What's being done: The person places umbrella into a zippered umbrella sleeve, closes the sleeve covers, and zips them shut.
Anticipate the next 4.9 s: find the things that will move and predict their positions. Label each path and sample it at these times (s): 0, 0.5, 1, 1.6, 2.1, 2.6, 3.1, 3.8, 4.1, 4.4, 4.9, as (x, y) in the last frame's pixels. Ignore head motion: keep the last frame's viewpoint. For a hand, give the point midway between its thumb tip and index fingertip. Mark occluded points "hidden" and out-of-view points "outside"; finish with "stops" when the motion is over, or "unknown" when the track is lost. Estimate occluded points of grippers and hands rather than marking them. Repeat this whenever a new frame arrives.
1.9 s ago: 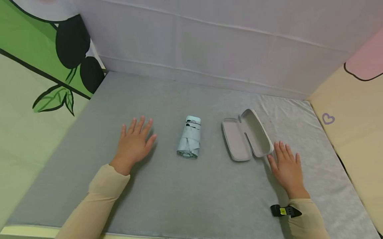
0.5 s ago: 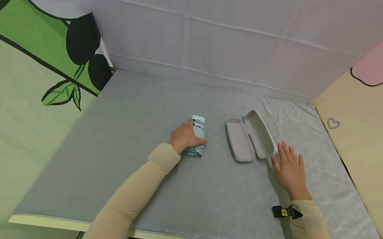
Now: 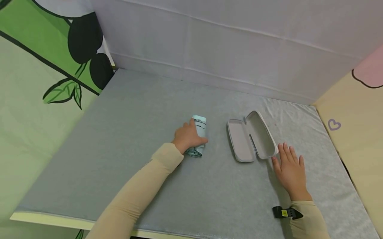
light blue folded umbrella: (196, 136) (197, 135) (210, 130) (236, 134) (245, 139) (247, 142) stops
left hand: (194, 129) (195, 128) (206, 123) (231, 126) (245, 130) (246, 134) (242, 132) (244, 133) (242, 132) (242, 132) (222, 118)

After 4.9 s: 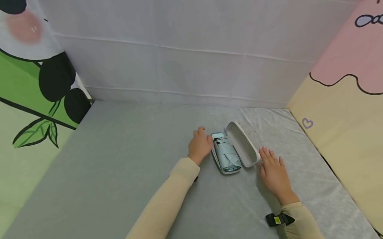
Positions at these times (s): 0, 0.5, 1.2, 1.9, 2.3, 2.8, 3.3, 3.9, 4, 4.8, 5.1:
cream zippered umbrella case: (235, 149) (235, 149) (229, 150) (224, 152) stops
left hand: (201, 131) (200, 146) (206, 152) (196, 149) (198, 149) (207, 155) stops
right hand: (254, 156) (252, 148) (239, 151) (227, 157) (223, 159) (221, 162) (221, 162) (218, 162) (217, 161) (223, 157) (224, 156)

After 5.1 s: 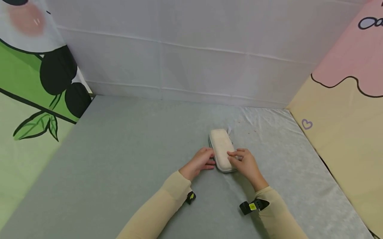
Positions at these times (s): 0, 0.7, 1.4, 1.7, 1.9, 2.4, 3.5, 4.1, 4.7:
left hand: (208, 152) (209, 151) (212, 154) (212, 154) (212, 154) (211, 154) (212, 148) (219, 150) (222, 155)

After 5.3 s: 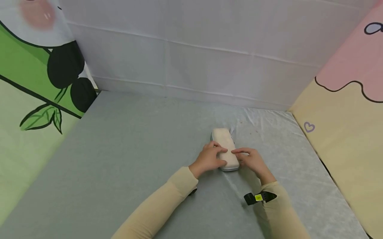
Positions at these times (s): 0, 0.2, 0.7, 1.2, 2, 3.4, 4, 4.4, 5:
left hand: (221, 155) (219, 153) (219, 154) (216, 148) (215, 148) (217, 148) (213, 143) (212, 142) (210, 141)
right hand: (229, 152) (234, 146) (229, 145) (228, 146) (231, 154) (231, 151) (230, 153) (229, 156) (229, 165)

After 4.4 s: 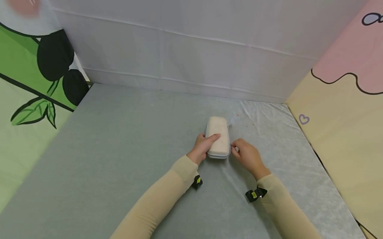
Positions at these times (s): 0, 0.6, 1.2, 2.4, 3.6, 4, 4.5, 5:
left hand: (209, 134) (207, 133) (207, 133) (208, 131) (199, 127) stops
right hand: (226, 147) (226, 156) (225, 162) (212, 160) (224, 158) (225, 158) (224, 159) (221, 159)

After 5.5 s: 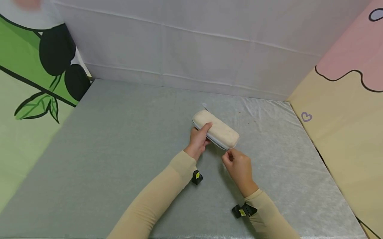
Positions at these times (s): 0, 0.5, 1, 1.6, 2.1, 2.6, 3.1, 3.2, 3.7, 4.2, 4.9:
right hand: (222, 156) (221, 155) (220, 155) (218, 154) (218, 154) (216, 154) (216, 154) (215, 154) (214, 153) (211, 151) (211, 150)

